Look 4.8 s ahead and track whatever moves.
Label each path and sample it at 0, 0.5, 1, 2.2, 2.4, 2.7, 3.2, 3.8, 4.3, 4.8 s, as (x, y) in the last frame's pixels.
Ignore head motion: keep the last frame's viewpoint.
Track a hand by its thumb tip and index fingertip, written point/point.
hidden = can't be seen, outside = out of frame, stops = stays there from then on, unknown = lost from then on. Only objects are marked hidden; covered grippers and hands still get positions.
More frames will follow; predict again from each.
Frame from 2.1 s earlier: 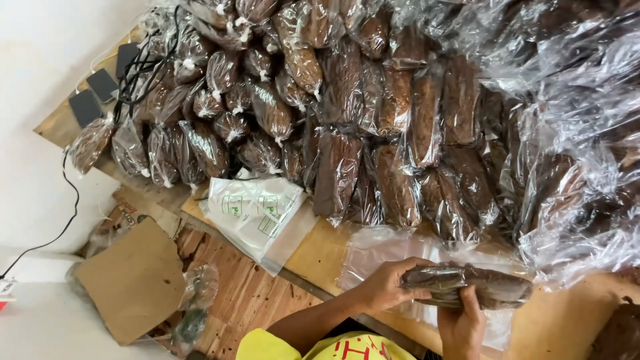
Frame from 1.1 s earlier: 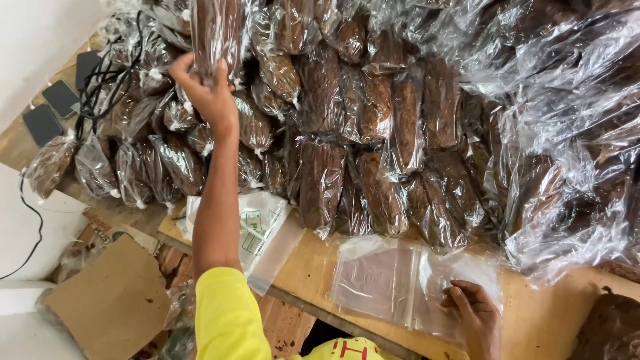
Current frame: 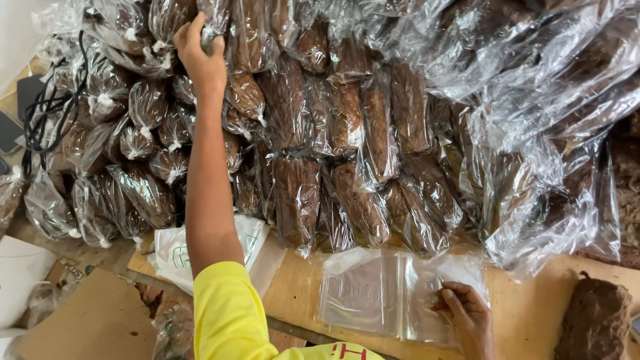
plastic-wrapped tobacco bundle: (211, 16) (215, 3) (215, 3) hidden hidden hidden hidden hidden hidden hidden
left hand: (219, 36)/(205, 14) (240, 82)/(227, 52) (365, 269)/(373, 238) (407, 312)/(410, 274) (405, 313)/(409, 277) (405, 314)/(409, 277) (405, 315)/(409, 277) (407, 316)/(410, 278) (411, 318)/(411, 274) (407, 319)/(420, 289)
right hand: (447, 295)/(443, 286) (438, 303)/(436, 294) (431, 331)/(450, 303) (424, 322)/(439, 299) (437, 300)/(448, 294) (437, 295)/(446, 293) (440, 280)/(441, 288) (445, 267)/(440, 281) (423, 290)/(418, 297) (436, 289)/(436, 290)

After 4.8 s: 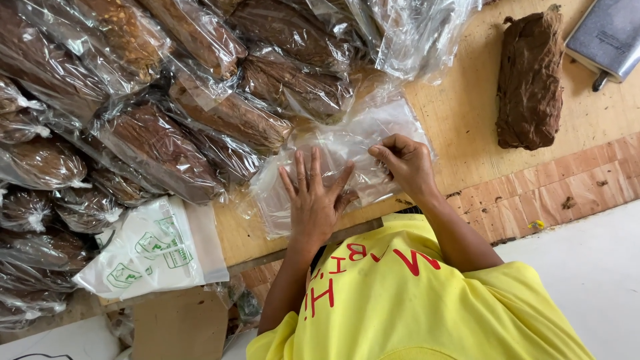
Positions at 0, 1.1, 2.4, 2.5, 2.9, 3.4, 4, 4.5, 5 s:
brown tobacco leaf bundle: (531, 81) (531, 81) (531, 81) (531, 81) (529, 78) (519, 81) (485, 99) (463, 108) (474, 118)
left hand: (359, 195)/(355, 162) (333, 177)/(335, 181) (334, 187)/(351, 160) (337, 186)/(352, 162) (343, 183)/(354, 154) (340, 188)/(350, 157) (342, 189)/(353, 157) (352, 191)/(358, 158) (350, 194)/(355, 160)
right hand: (372, 149)/(375, 148) (348, 196)/(359, 196) (381, 175)/(370, 160) (381, 181)/(373, 157) (530, 95)/(574, 83) (533, 87)/(542, 88) (483, 124)/(507, 87) (457, 148)/(475, 128) (471, 144)/(492, 100)

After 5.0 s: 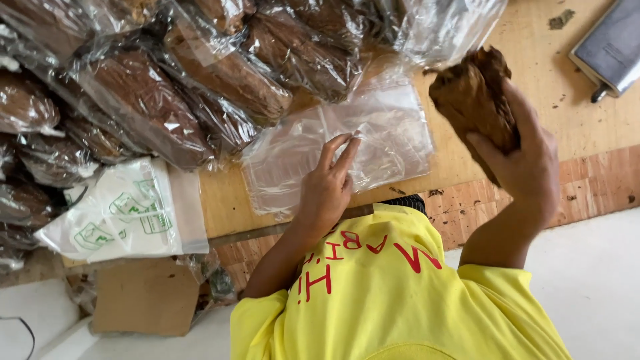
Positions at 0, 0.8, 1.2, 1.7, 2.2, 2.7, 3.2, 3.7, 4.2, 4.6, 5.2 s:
brown tobacco leaf bundle: (478, 110) (373, 174) (373, 150) (391, 166) (386, 164) (362, 154) (373, 153) (372, 139) (372, 139) (381, 130) (381, 144)
clear plastic bag: (342, 142) (341, 144) (341, 139) (359, 136) (366, 133) (356, 143) (373, 117) (381, 137) (381, 136) (391, 132) (395, 147)
left hand: (344, 173)/(356, 137) (338, 182)/(349, 122) (348, 163)/(375, 133) (375, 170)/(412, 151) (376, 177)/(405, 157) (379, 187)/(408, 170) (373, 143)/(397, 126) (404, 200)/(419, 184) (407, 211)/(432, 198) (419, 221)/(450, 208) (335, 115)/(327, 91)
right hand: (475, 133)/(505, 88) (397, 193)/(363, 199) (401, 174)/(369, 160) (391, 171)/(386, 142) (390, 167)/(381, 135) (376, 186)/(367, 172) (371, 164)/(371, 149) (358, 158)/(364, 132) (361, 138)/(383, 95) (382, 130)/(403, 86) (378, 141)/(383, 90)

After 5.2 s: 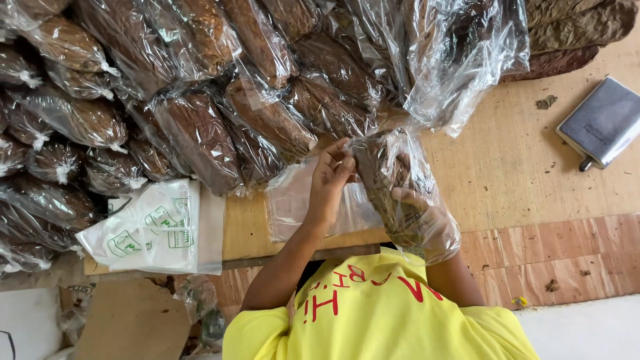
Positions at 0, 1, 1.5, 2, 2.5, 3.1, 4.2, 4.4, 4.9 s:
brown tobacco leaf bundle: (390, 188) (356, 182) (356, 180) (356, 174) (346, 173) (322, 162) (329, 175) (333, 174) (322, 163)
clear plastic bag: (402, 192) (370, 185) (369, 185) (368, 182) (361, 182) (345, 170) (326, 174) (332, 174) (323, 165)
left hand: (352, 160)/(347, 141) (350, 151)/(339, 145) (325, 153)/(326, 152) (333, 162)/(325, 150) (359, 167)/(351, 159) (350, 171)/(339, 164) (348, 185)/(321, 166) (354, 179)/(333, 164) (346, 163)/(325, 141)
right hand: (387, 185)/(394, 144) (366, 202)/(376, 162) (354, 208)/(369, 191) (368, 205)/(386, 178) (364, 207)/(382, 176) (373, 191)/(382, 169) (352, 233)/(362, 169) (355, 232)/(351, 179) (353, 223)/(343, 222)

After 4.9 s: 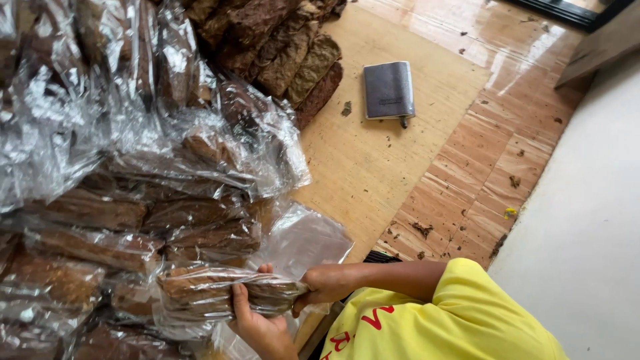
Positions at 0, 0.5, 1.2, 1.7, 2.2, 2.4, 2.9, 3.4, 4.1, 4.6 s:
brown tobacco leaf bundle: (230, 293) (233, 298) outside (336, 352) (332, 337) (331, 331) (316, 329) (305, 351) outside outside
clear plastic bag: (232, 294) (243, 294) (310, 357) (317, 337) (323, 324) (320, 315) (309, 309) (304, 334) outside (311, 314)
left hand: (238, 283)/(218, 275) (204, 310)/(197, 293) outside/(299, 281) (337, 326)/(345, 330) (323, 298)/(330, 312) (328, 290)/(331, 305) (320, 287)/(295, 251) (308, 295)/(324, 315) (311, 315)/(313, 333) (315, 323)/(310, 343)
right hand: (298, 310)/(293, 316) (306, 271)/(296, 276) outside/(326, 347) (295, 335)/(287, 329) (298, 312)/(294, 309) (281, 280)/(278, 278) (300, 304)/(289, 304) (287, 257)/(286, 255) (293, 293)/(282, 299) (322, 298)/(328, 297)

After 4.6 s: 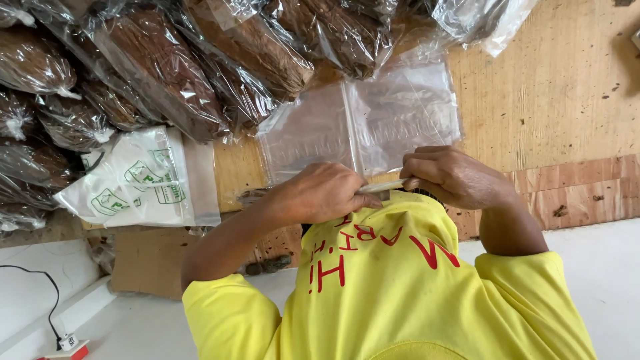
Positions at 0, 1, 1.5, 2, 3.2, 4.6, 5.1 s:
brown tobacco leaf bundle: (326, 204) (350, 194) (354, 195) (359, 193) hidden (434, 78) (451, 144)
clear plastic bag: (378, 186) (364, 163) (349, 176) (356, 174) (441, 153) (427, 81) (475, 126)
left hand: (385, 200)/(353, 204) (349, 163)/(360, 180) (330, 164)/(340, 185) (340, 162)/(350, 181) (400, 173)/(390, 180) (370, 109)/(365, 106) (388, 167)/(389, 159)
right hand: (404, 185)/(405, 185) (433, 172)/(424, 175) (412, 195)/(412, 176) (423, 194)/(426, 179) (413, 180)/(400, 155) (374, 118)/(384, 121) (403, 169)/(394, 171)

